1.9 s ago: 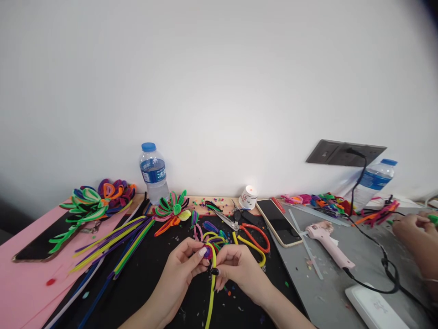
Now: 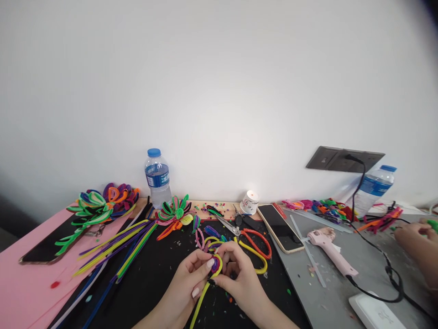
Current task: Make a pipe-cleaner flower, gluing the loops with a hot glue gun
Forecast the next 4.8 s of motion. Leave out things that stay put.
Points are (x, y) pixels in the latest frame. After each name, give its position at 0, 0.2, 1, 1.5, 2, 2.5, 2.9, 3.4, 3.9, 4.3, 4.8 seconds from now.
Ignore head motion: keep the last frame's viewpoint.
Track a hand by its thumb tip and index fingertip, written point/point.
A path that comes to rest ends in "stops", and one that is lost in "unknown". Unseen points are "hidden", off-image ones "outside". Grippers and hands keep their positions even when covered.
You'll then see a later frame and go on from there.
purple coil with yellow pipe-cleaner tail: (216, 265) (216, 266) (217, 266) (217, 265) (218, 264) (218, 265) (214, 263) (211, 256) (212, 259) (214, 265) (211, 258)
left hand: (215, 258)/(212, 262) (214, 258)/(212, 262) (215, 259)/(212, 264) (215, 259)/(213, 265) (218, 260)/(213, 263) (217, 260)/(211, 262) (213, 258)/(211, 249) (209, 254)/(210, 249) (212, 257)/(212, 251) (216, 263)/(212, 259) (209, 256)/(206, 253)
right hand: (215, 278)/(216, 257) (215, 278)/(217, 258) (215, 276)/(218, 260) (215, 275)/(218, 261) (215, 277)/(220, 259) (215, 278)/(219, 260) (214, 277)/(216, 255) (218, 261)/(222, 257) (221, 259)/(223, 254) (222, 259)/(223, 256) (240, 238)/(235, 234)

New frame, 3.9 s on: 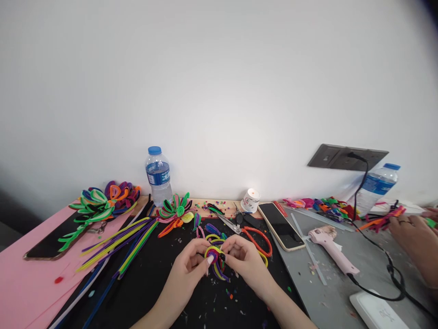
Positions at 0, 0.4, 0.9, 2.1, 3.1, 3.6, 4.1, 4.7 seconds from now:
purple coil with yellow pipe-cleaner tail: (213, 256) (215, 262) (212, 255) (217, 262) (220, 270) (225, 285) (215, 257) (212, 252)
left hand: (213, 254)/(213, 248) (216, 260)/(213, 256) (210, 253)/(207, 250) (216, 260)/(211, 254) (219, 270)/(214, 269) (225, 285)/(219, 285) (214, 258)/(210, 258) (212, 254)/(206, 254)
right hand: (222, 256)/(224, 252) (222, 256)/(223, 254) (241, 236)/(235, 232) (231, 241)/(231, 245) (234, 238)/(233, 243) (230, 245)/(231, 252) (229, 242)/(227, 243) (223, 263)/(227, 277)

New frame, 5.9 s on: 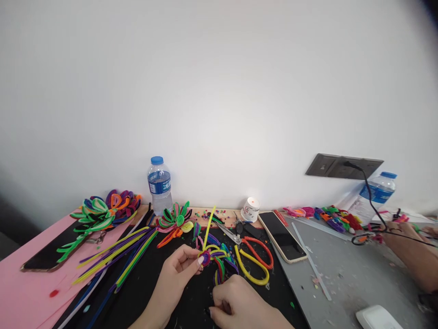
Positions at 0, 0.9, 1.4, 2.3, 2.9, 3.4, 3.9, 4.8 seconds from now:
purple coil with yellow pipe-cleaner tail: (205, 256) (206, 256) (206, 256) (206, 256) (206, 257) (207, 258) (208, 259) (213, 269)
pink hot glue gun: hidden hidden hidden hidden (356, 271) hidden hidden (249, 257)
left hand: (204, 257)/(201, 257) (205, 258)/(202, 259) (205, 257)/(202, 258) (205, 259)/(202, 259) (206, 259)/(203, 259) (206, 259)/(204, 260) (207, 261)/(203, 261) (211, 268)/(207, 269)
right hand: (217, 313)/(228, 316) (216, 313)/(223, 319) (216, 314)/(223, 320) (224, 272)/(227, 285) (279, 246)/(271, 238) unknown

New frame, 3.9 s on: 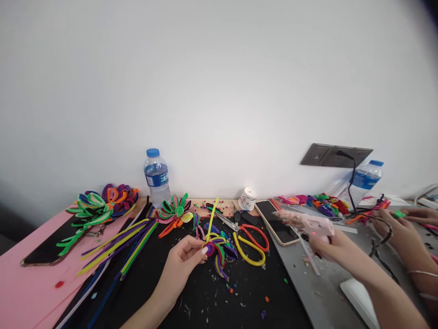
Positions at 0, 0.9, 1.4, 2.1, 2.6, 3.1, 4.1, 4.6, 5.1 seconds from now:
purple coil with yellow pipe-cleaner tail: (209, 247) (214, 255) (215, 256) (215, 256) (216, 258) (215, 259) (215, 259) (211, 254) (216, 261)
left hand: (208, 248)/(204, 249) (212, 255)/(208, 256) (213, 256)/(208, 256) (214, 256)/(208, 257) (214, 257)/(210, 258) (214, 258)/(209, 259) (213, 258)/(209, 259) (210, 253)/(205, 254) (215, 262)/(210, 261)

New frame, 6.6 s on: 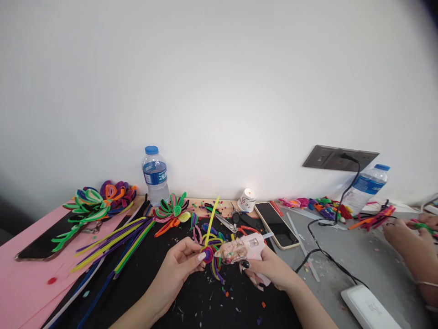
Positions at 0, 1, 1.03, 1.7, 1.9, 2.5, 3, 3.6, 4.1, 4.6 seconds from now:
purple coil with yellow pipe-cleaner tail: (207, 253) (206, 250) (206, 250) (205, 248) (206, 249) (208, 256) (211, 262) stops
left hand: (206, 253)/(200, 254) (204, 252)/(198, 253) (204, 252)/(198, 253) (203, 250)/(197, 252) (204, 251)/(198, 252) (206, 257)/(200, 258) (209, 262)/(202, 262) stops
right hand: (242, 262)/(243, 260) (240, 262)/(242, 261) (240, 263)/(242, 260) (238, 261)/(237, 254) (239, 261)/(237, 254) (240, 259)/(237, 252) (239, 262)/(236, 255) (240, 259)/(239, 255) (240, 256)/(243, 261) (243, 250)/(239, 244)

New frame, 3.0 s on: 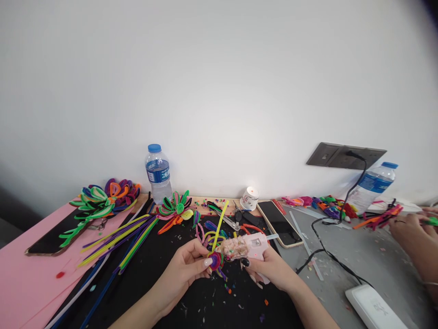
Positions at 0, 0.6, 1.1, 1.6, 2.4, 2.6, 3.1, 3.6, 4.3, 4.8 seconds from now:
purple coil with yellow pipe-cleaner tail: (214, 259) (214, 258) (215, 260) (215, 261) (215, 262) (215, 262) (217, 267) (216, 263) (204, 240) (202, 237)
pink hot glue gun: (249, 247) (250, 244) (251, 242) (254, 239) (317, 225) (315, 227) (316, 230) (318, 234) stops
left hand: (213, 259)/(205, 259) (213, 259)/(206, 259) (214, 260)/(205, 259) (215, 260)/(206, 260) (215, 261)/(206, 261) (214, 262)/(206, 261) (215, 267)/(207, 265) (216, 263)/(208, 261) (201, 239)/(200, 231) (198, 238)/(199, 228)
right hand: (242, 259)/(239, 253) (243, 256)/(242, 253) (244, 254)/(246, 258) (246, 248)/(242, 242) (322, 236)/(323, 235) (323, 239)/(322, 236) (301, 218)/(296, 212) (236, 228)/(232, 229) (234, 240)/(231, 244) (229, 247)/(222, 252)

